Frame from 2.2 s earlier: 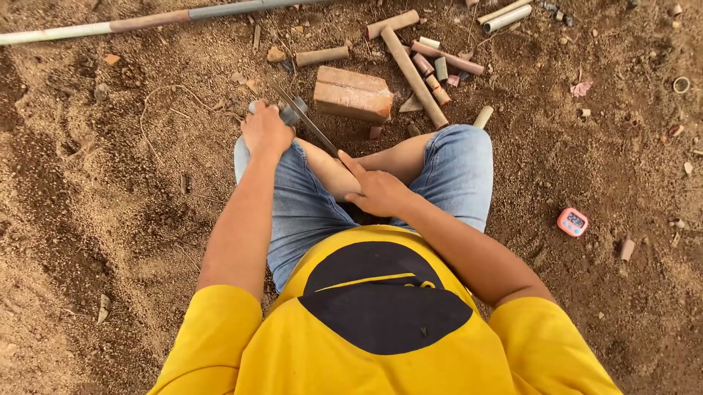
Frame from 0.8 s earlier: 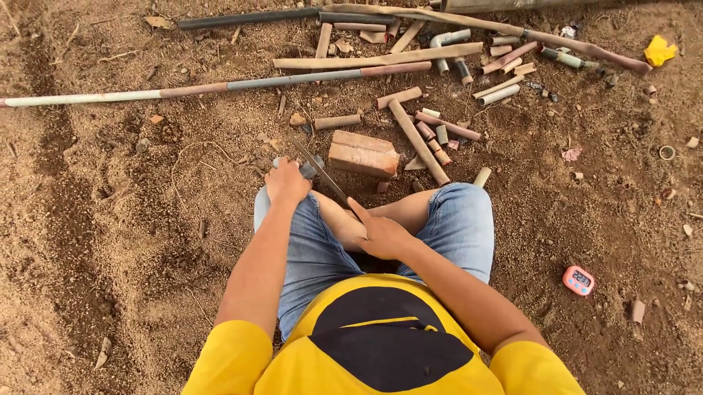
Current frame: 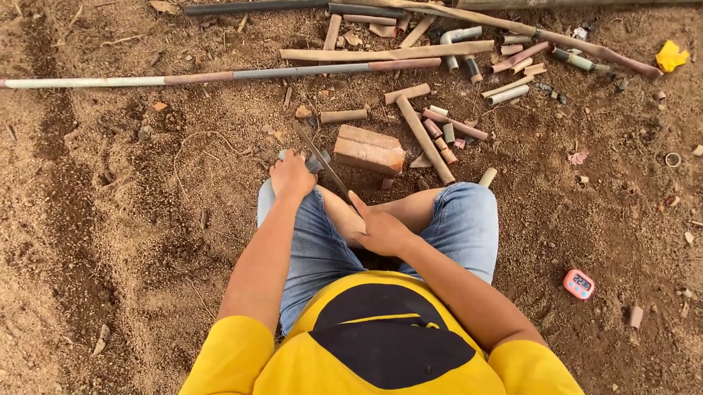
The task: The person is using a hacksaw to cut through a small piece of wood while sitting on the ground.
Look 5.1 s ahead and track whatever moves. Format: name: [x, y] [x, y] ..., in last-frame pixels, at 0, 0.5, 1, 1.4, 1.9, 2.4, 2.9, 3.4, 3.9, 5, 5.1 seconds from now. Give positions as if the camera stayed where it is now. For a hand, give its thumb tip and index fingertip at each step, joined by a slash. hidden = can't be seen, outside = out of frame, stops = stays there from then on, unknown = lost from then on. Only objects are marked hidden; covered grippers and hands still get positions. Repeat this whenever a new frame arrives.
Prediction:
long thin hand saw: [327, 168] [327, 167] [338, 176] [346, 186] [336, 171] [335, 168] [344, 174] [349, 183] [346, 179] [342, 176] [346, 180]
right hand: [355, 235]/[355, 193] [354, 231]/[355, 190] [365, 238]/[365, 199] [366, 247]/[369, 206] [357, 239]/[360, 195] [357, 236]/[362, 194] [372, 240]/[371, 199] [370, 250]/[377, 206] [372, 250]/[374, 204] [363, 239]/[366, 196] [370, 245]/[370, 201]

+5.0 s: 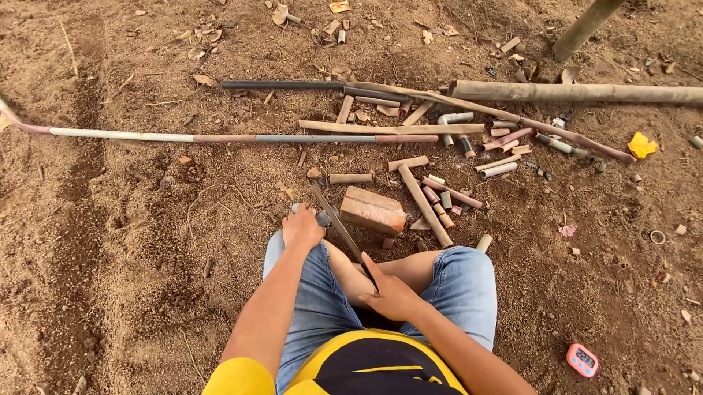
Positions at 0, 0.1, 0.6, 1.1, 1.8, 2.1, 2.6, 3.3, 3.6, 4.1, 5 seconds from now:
left hand: [320, 228]/[313, 215] [317, 230]/[313, 221] [317, 229]/[313, 220] [316, 229]/[311, 222] [317, 231]/[314, 223] [317, 233]/[313, 223] [315, 233]/[313, 223] [317, 233]/[311, 227] [320, 230]/[314, 218] [318, 237]/[312, 234] [311, 231]/[306, 229]
right hand: [364, 295]/[367, 254] [370, 303]/[370, 258] [366, 300]/[367, 255] [359, 294]/[359, 249] [360, 305]/[363, 259] [360, 298]/[361, 254] [368, 304]/[367, 260] [358, 300]/[361, 256] [376, 292]/[369, 252] [362, 289]/[361, 250] [371, 313]/[369, 269]

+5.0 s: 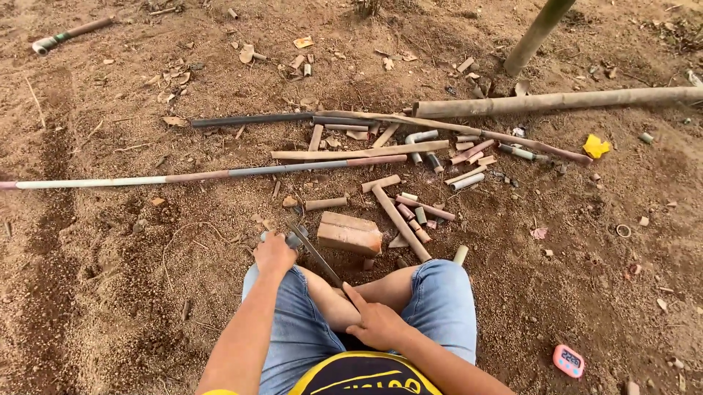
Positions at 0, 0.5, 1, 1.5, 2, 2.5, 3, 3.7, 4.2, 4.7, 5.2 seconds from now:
long thin hand saw: [322, 262] [314, 261] [315, 263] [306, 288] [252, 381] [330, 238] [310, 240] [312, 236] [315, 245] [325, 258] [340, 275]
left hand: [289, 250]/[284, 248] [282, 251]/[277, 248] [281, 249]/[274, 241] [281, 252]/[275, 247] [290, 244]/[289, 232] [281, 256]/[276, 244] [288, 258]/[276, 243] [287, 249]/[270, 240] [300, 261]/[286, 251] [301, 257]/[290, 247] [302, 255]/[294, 250]
right hand: [352, 330]/[348, 284] [344, 326]/[341, 280] [344, 312]/[335, 281] [340, 314]/[305, 264] outside/[240, 373] [338, 285]/[343, 225] [352, 290]/[341, 263] [346, 290]/[326, 261] [352, 296]/[337, 264] [363, 309]/[348, 275] [379, 341]/[365, 293]

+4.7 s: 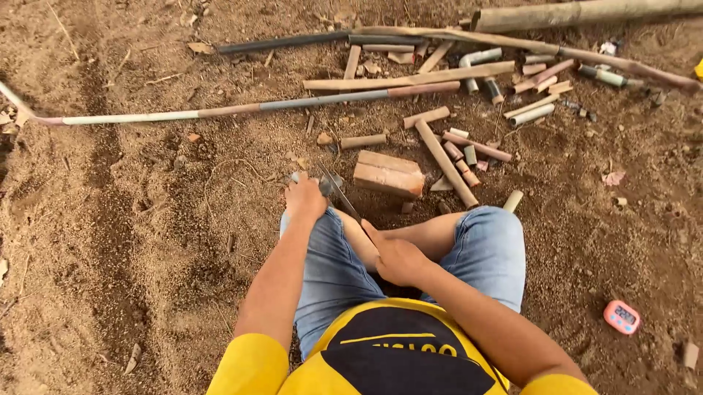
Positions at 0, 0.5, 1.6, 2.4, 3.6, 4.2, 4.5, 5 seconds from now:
long thin hand saw: [346, 203] [359, 222] [346, 208] [352, 212] [352, 220] [348, 212] [342, 199] [360, 228]
right hand: [381, 256]/[368, 221] [393, 288]/[384, 242] [366, 272]/[366, 226] [390, 268]/[380, 239] [390, 274]/[396, 262] [386, 269]/[389, 254] [377, 255]/[381, 242] [398, 279]/[401, 264]

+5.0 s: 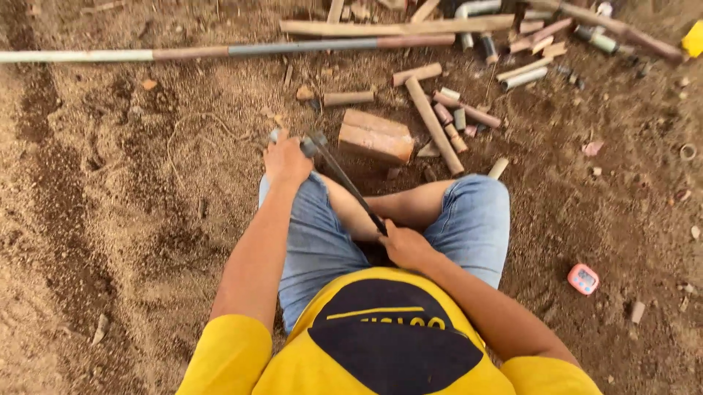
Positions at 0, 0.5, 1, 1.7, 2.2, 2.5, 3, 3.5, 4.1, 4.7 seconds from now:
long thin hand saw: [347, 184] [338, 178] [324, 158] [323, 151] [338, 171] [327, 159] [328, 154] [353, 178] [356, 186] [345, 174]
right hand: [385, 238]/[388, 222] [370, 230]/[375, 215] [356, 212]/[362, 196] [356, 206]/[361, 191] [376, 223]/[377, 203] [363, 215]/[369, 207] [360, 206]/[365, 191] [387, 228]/[390, 215] [393, 240]/[398, 224] [380, 228]/[384, 210]

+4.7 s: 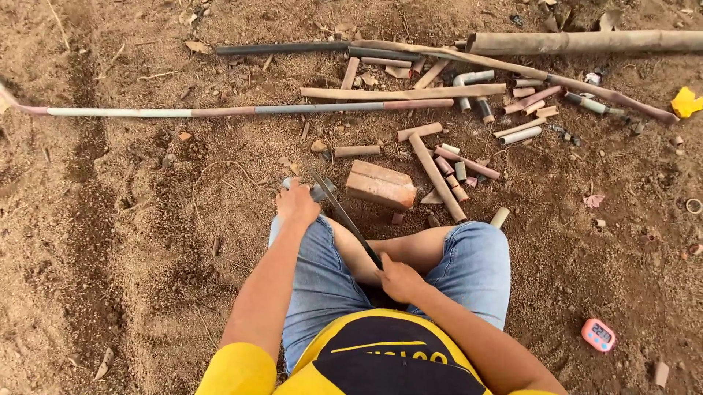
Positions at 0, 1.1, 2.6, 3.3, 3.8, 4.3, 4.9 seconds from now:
long thin hand saw: [347, 219] [343, 216] [332, 201] [336, 200] [319, 181] [339, 197] [338, 202]
short gray pipe fitting: [309, 190] [310, 193] [308, 191] [303, 179] [291, 178] [310, 186] [308, 184]
left hand: [311, 203]/[307, 192] [312, 206]/[308, 198] [314, 206]/[308, 191] [314, 195]/[299, 189] [305, 193]/[289, 184] [319, 205]/[306, 188] [313, 197]/[306, 188]
right hand: [381, 272]/[384, 254] [372, 263]/[377, 248] [370, 262]/[360, 231] [363, 258]/[359, 233] [349, 245]/[342, 207] [361, 259]/[357, 226] [365, 262]/[360, 225]

